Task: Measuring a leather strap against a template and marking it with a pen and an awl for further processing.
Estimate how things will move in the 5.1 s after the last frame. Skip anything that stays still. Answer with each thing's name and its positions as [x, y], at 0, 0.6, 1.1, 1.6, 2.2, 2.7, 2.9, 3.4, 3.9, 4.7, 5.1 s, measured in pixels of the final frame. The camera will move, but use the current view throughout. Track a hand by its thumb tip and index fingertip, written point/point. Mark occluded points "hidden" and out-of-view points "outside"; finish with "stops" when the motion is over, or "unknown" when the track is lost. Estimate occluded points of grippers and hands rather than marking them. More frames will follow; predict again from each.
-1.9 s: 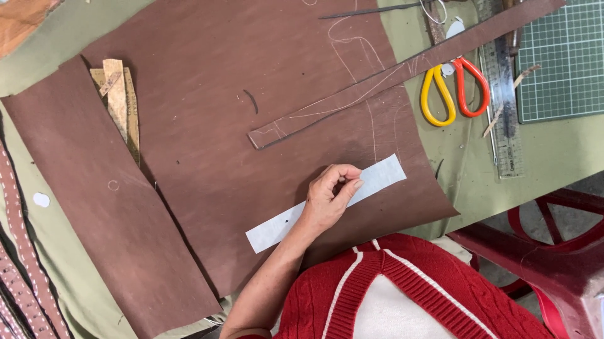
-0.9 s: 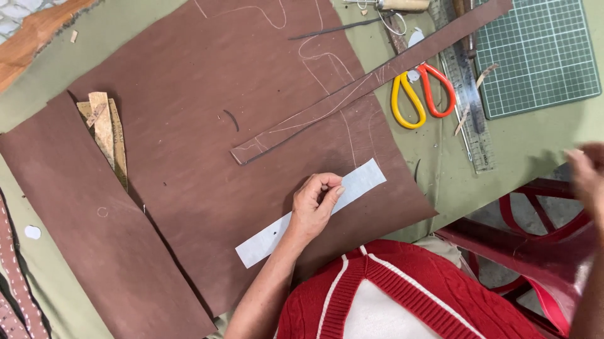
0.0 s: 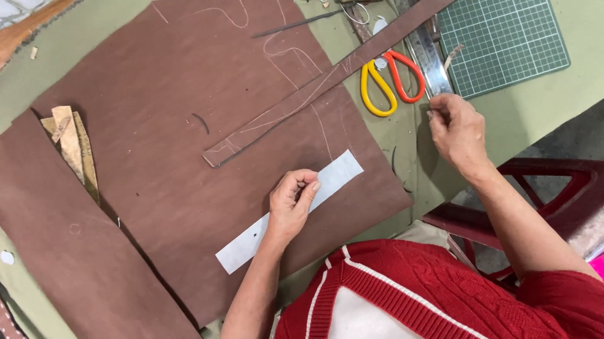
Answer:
long brown leather strap with pen marks: [338, 73] [338, 73] [338, 73] [338, 73] [338, 73] [338, 70] [334, 73] [326, 76] [320, 81] stops
awl with wooden handle: outside outside outside outside outside [295, 12] [228, 93] [218, 115] [214, 127] [219, 118] [218, 118]
ruler: [429, 61] [432, 66] [426, 59] [424, 60] [418, 62] [412, 64] [412, 64] [412, 64] [412, 64] hidden hidden
left hand: [315, 184]/[315, 180] [316, 184]/[315, 179] [317, 185]/[317, 180] [321, 184]/[321, 180] [310, 183]/[310, 182] [196, 148]/[192, 141] [216, 155]/[198, 143] [222, 157]/[205, 145] [221, 158]/[199, 144] [218, 160]/[211, 152] [218, 161]/[210, 152]
right hand: [437, 114]/[432, 105] [463, 109]/[460, 100] [460, 101]/[458, 96] [463, 96]/[461, 94] outside [292, 29]/[288, 15] [228, 112]/[225, 99] [223, 136]/[215, 126] [220, 146]/[211, 134] [221, 135]/[216, 122] [225, 137]/[217, 123]

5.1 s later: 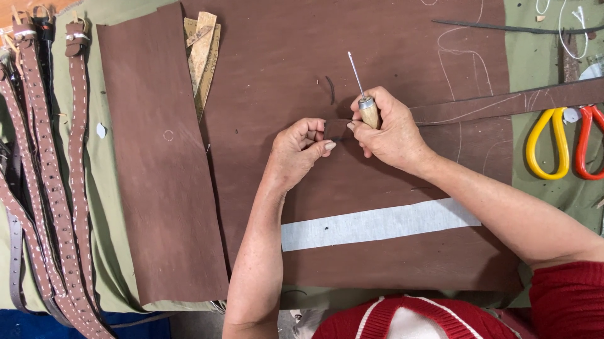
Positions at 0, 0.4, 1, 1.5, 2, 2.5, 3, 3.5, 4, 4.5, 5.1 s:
awl with wooden handle: [367, 106] [365, 105] [363, 107] [363, 106] [362, 104] [355, 139] stops
left hand: [330, 144]/[326, 132] [330, 146]/[327, 132] [333, 141]/[328, 131] [328, 133]/[328, 129] [327, 128]/[327, 121] [322, 123]/[321, 115] [321, 122]/[319, 111] [322, 123]/[320, 112] [320, 125]/[319, 113] [315, 124]/[316, 112] [314, 124]/[316, 113]
right hand: [355, 126]/[355, 108] [359, 129]/[354, 113] [357, 129]/[352, 111] [353, 126]/[348, 110] [353, 121]/[350, 106] [349, 147]/[337, 124] [353, 151]/[341, 133] [355, 146]/[339, 130] [359, 150]/[343, 128] [356, 151]/[341, 132] [355, 150]/[339, 133]

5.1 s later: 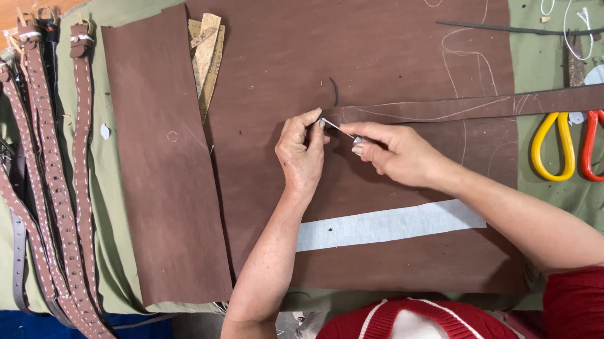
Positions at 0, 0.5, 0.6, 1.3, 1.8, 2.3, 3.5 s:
awl with wooden handle: [359, 140] [368, 126] [365, 132] [360, 142] [366, 149] [360, 144] [355, 140]
right hand: [359, 148]/[342, 132] [362, 131]/[353, 121] [358, 136]/[350, 124] [357, 149]/[340, 125] [359, 147]/[342, 126] [358, 149]/[342, 126] [352, 145]/[336, 120]

